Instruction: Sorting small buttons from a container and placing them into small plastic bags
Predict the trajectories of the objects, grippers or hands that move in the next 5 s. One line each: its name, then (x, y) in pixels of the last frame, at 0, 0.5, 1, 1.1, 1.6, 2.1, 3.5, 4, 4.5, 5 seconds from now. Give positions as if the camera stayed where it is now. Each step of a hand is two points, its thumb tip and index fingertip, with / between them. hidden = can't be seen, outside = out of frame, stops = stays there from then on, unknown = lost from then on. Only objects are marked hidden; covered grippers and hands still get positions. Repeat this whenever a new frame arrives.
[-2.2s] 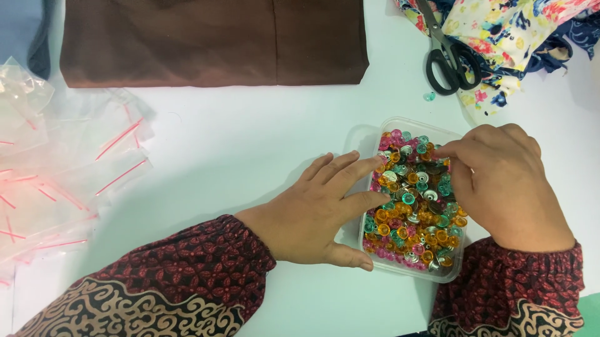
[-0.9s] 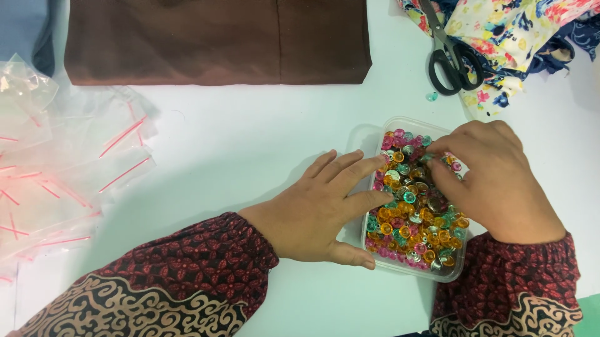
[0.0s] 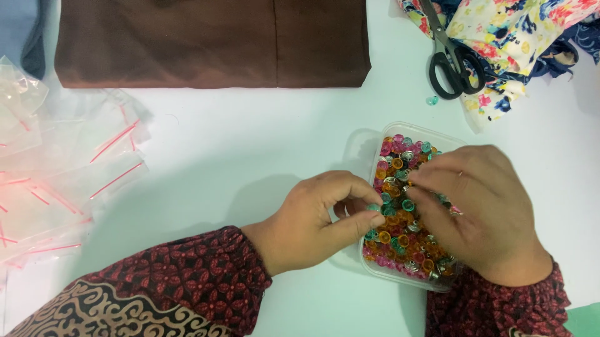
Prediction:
translucent teal button: (374, 209) (372, 224) (370, 222) (370, 223) (370, 226) stops
left hand: (378, 219)/(380, 207) (376, 233)/(377, 222) (372, 232)/(377, 219) (372, 233)/(376, 219) (372, 237)/(378, 221) stops
right hand: (412, 189)/(414, 176) (420, 169)/(412, 155) (422, 168)/(402, 153) (426, 171)/(402, 158) (430, 170)/(415, 160) (427, 175)/(401, 162) (432, 194)/(408, 186) (416, 193)/(405, 176) (411, 195)/(404, 175) (409, 198)/(402, 175)

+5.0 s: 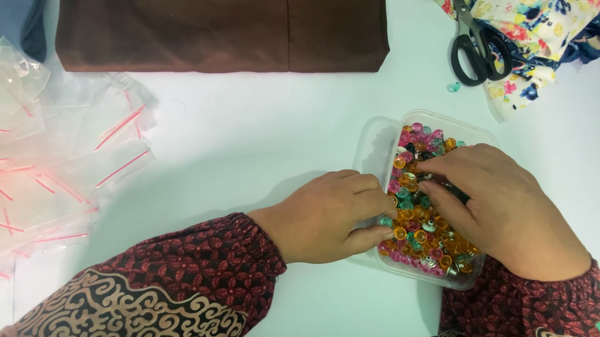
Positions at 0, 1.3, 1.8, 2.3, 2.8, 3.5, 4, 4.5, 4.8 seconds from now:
right hand: (426, 190)/(419, 166) (425, 191)/(415, 167) (425, 190)/(416, 167) (426, 192)/(416, 166) (427, 191)/(417, 167) (432, 202)/(421, 175) (428, 194)/(424, 164) (405, 205)/(395, 186) (413, 201)/(404, 185)

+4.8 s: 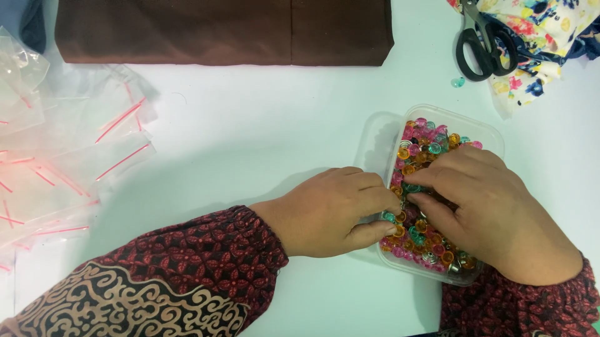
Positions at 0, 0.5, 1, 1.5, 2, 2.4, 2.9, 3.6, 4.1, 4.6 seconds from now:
translucent teal button: (389, 216) (387, 215) hidden hidden hidden hidden (203, 207) stops
translucent teal button: (412, 189) (434, 160) (388, 231) (297, 212) (228, 197) stops
left hand: (392, 231)/(397, 213) (388, 227)/(397, 211) (335, 213)/(352, 182) (228, 150)/(231, 139) (233, 166)/(244, 154) (233, 163)/(242, 152) (349, 204)/(352, 196) (359, 197)/(374, 181) (362, 199)/(372, 183) (361, 201)/(370, 185)
right hand: (416, 197)/(407, 182) (434, 168)/(428, 145) (377, 227)/(381, 218) (214, 199)/(214, 190) (295, 194)/(290, 173) (488, 131)/(482, 123) (393, 196)/(386, 187) (374, 209)/(371, 197) (375, 206)/(374, 191) (371, 198)/(375, 199)

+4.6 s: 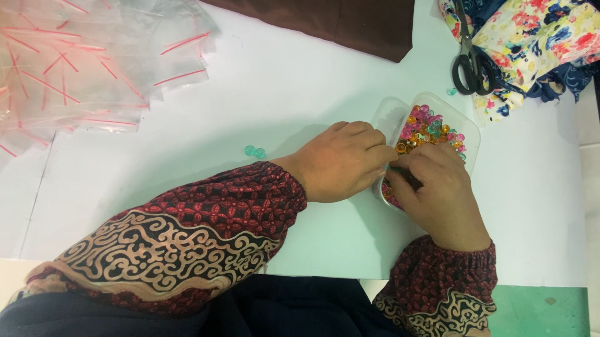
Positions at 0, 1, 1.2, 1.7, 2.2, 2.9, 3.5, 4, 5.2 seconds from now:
translucent teal button: (389, 168) (395, 165) (397, 164) (398, 164) (396, 165) (396, 165) (396, 166) (396, 166) (409, 165)
left hand: (382, 171)/(390, 159) (380, 175)/(389, 161) (379, 173)/(388, 161) (379, 174)/(385, 163) (377, 176)/(387, 162) (377, 182)/(391, 162) stops
right hand: (390, 170)/(394, 171) (398, 170)/(399, 162) (400, 168)/(401, 159) (400, 167)/(402, 158) (399, 169)/(401, 161) (399, 171)/(400, 162) (401, 171)/(400, 161) (400, 172)/(400, 161) (411, 169)/(413, 162)

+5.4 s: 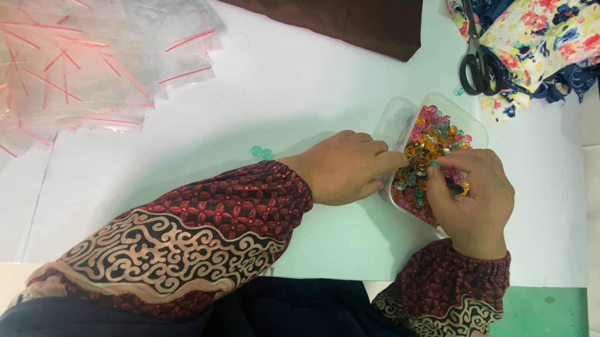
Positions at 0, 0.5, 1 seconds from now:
right hand: (436, 165)/(440, 162) (434, 172)/(420, 170) (413, 185)/(409, 174)

